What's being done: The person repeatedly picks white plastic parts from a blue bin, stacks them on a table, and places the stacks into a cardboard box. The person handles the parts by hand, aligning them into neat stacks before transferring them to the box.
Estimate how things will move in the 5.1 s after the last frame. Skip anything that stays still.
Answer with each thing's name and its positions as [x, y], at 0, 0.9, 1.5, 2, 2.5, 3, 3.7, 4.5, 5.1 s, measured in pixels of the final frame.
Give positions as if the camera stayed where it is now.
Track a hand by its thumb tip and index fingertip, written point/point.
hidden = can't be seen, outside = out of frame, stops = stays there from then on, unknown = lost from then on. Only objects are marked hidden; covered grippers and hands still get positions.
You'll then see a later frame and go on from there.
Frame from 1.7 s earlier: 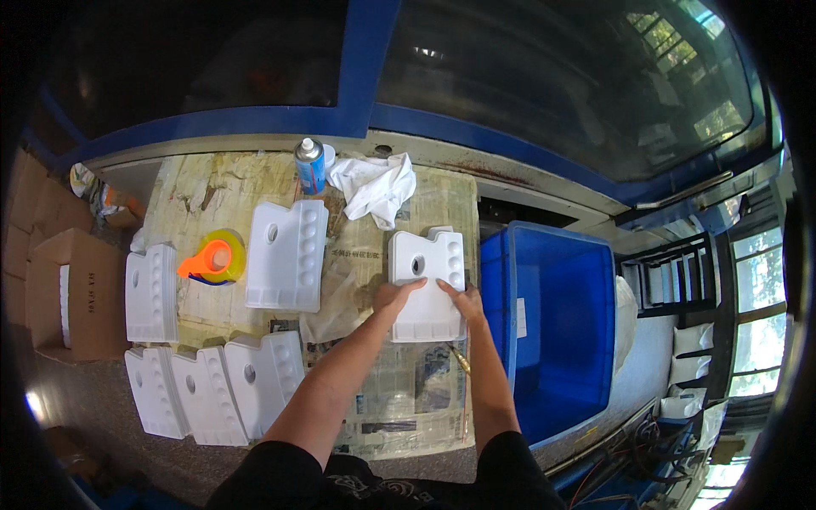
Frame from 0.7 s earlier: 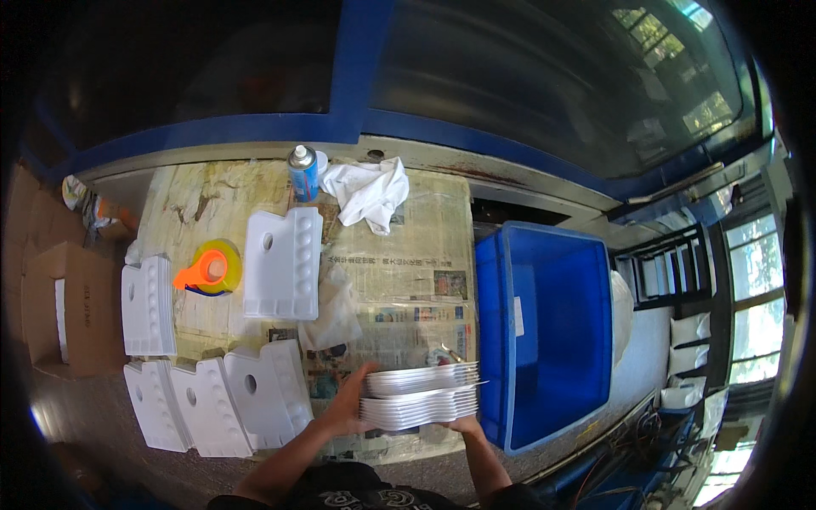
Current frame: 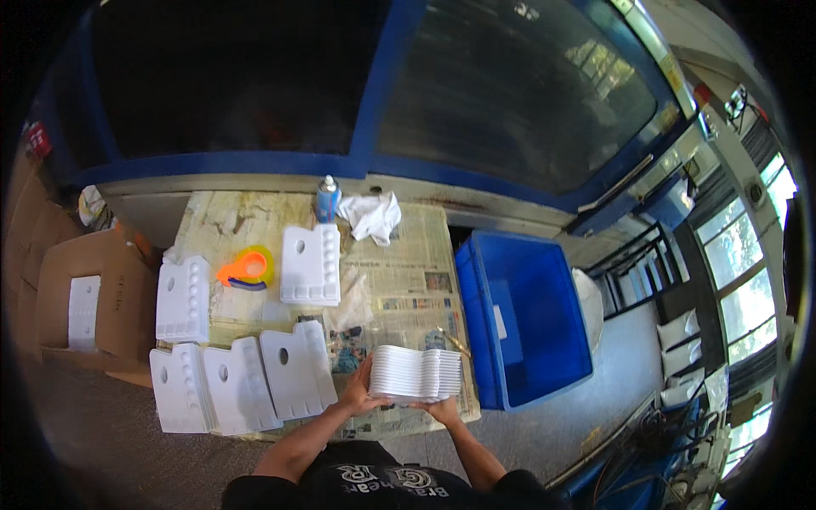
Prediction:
stack of white plastic palettes: [416, 374] [262, 433] [289, 433] [292, 432] [298, 428] [297, 422] [374, 395] [420, 399] [428, 402]
thin stack of white plastic palettes: hidden hidden hidden hidden hidden hidden [298, 395] [394, 294] [418, 278]
left hand: [388, 399]/[373, 354] [231, 431]/[251, 404] [243, 425]/[271, 398] [247, 423]/[280, 396] [246, 420]/[279, 395] [243, 413]/[277, 391] [283, 392]/[297, 387] [377, 309]/[370, 305] [404, 336]/[385, 324]
right hand: [410, 407]/[423, 383] [305, 465]/[293, 444] [337, 469]/[317, 472] [323, 484]/[322, 471] [329, 470]/[311, 470] [313, 479]/[308, 460] [376, 414]/[430, 376] [418, 412]/[457, 399] [428, 411]/[465, 397]

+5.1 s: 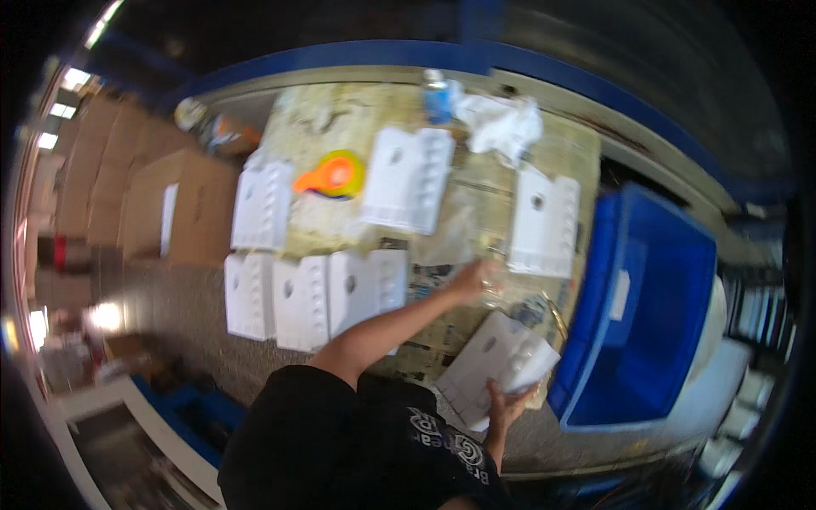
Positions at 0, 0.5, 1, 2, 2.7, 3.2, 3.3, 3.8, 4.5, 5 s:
stack of white plastic palettes: [497, 370] [497, 348] [499, 371] [117, 312] [202, 240] [242, 251] [247, 252] [254, 258] [255, 262] [258, 265]
left hand: [501, 290]/[487, 263] [449, 367]/[455, 319] [456, 372]/[459, 337] [121, 319]/[108, 307] [146, 222]/[140, 218] [144, 224]/[138, 223] [144, 224]/[137, 222] [140, 226]/[132, 221] stops
right hand: [490, 382]/[537, 381] [474, 381]/[497, 357] [484, 375]/[497, 363] [129, 313]/[106, 286] [197, 244]/[218, 221] [238, 250]/[260, 247] [242, 253]/[265, 250] [256, 253]/[277, 248] [262, 252]/[280, 248] [269, 253]/[285, 250]

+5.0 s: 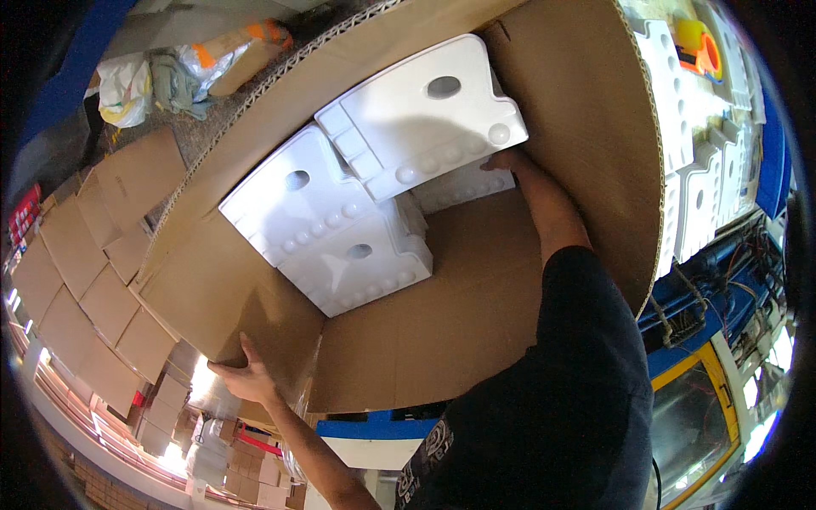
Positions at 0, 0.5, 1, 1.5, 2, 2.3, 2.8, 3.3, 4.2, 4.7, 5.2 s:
right hand: [477, 158]/[486, 141] [479, 159]/[486, 145] [480, 157]/[487, 145] [479, 158]/[487, 149] [481, 163]/[489, 156] [482, 152]/[485, 153] [478, 166]/[476, 155] [471, 143]/[475, 140] [398, 208]/[402, 206] [393, 213]/[394, 209] [392, 186]/[392, 182]

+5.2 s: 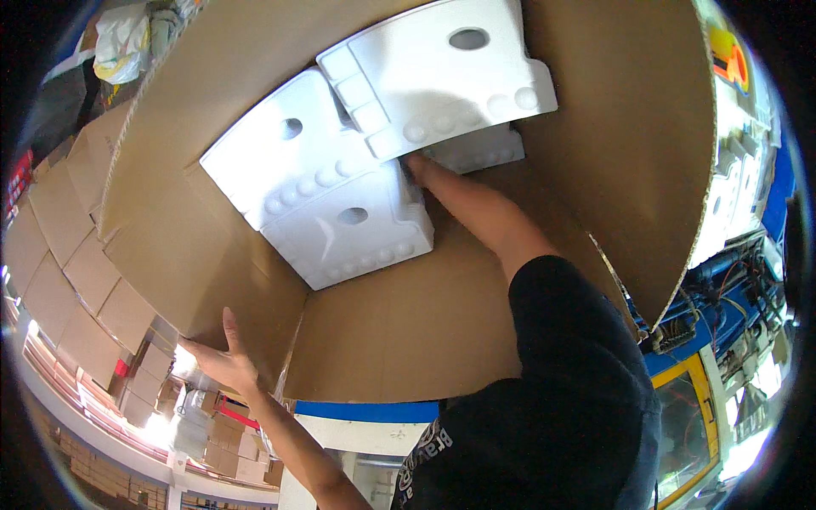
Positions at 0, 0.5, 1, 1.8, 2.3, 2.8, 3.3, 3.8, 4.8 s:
stack of white plastic palettes: [473, 149] [465, 138] [454, 141] stops
stack of white plastic palettes: [678, 229] [678, 229] [678, 229] [635, 211] [652, 260] [677, 313] outside [481, 210] [496, 152]
left hand: [224, 310]/[180, 321] [227, 299]/[184, 314] [217, 262]/[175, 260] [624, 258]/[612, 242] [614, 295]/[594, 283] [627, 339]/[608, 332] [518, 438]/[424, 482] [292, 331]/[270, 333] [291, 322]/[283, 324]
right hand: [393, 154]/[392, 151] [387, 150]/[389, 153] [520, 308]/[503, 258] [625, 193]/[619, 147] [675, 254]/[687, 205] [708, 305]/[727, 270] unknown

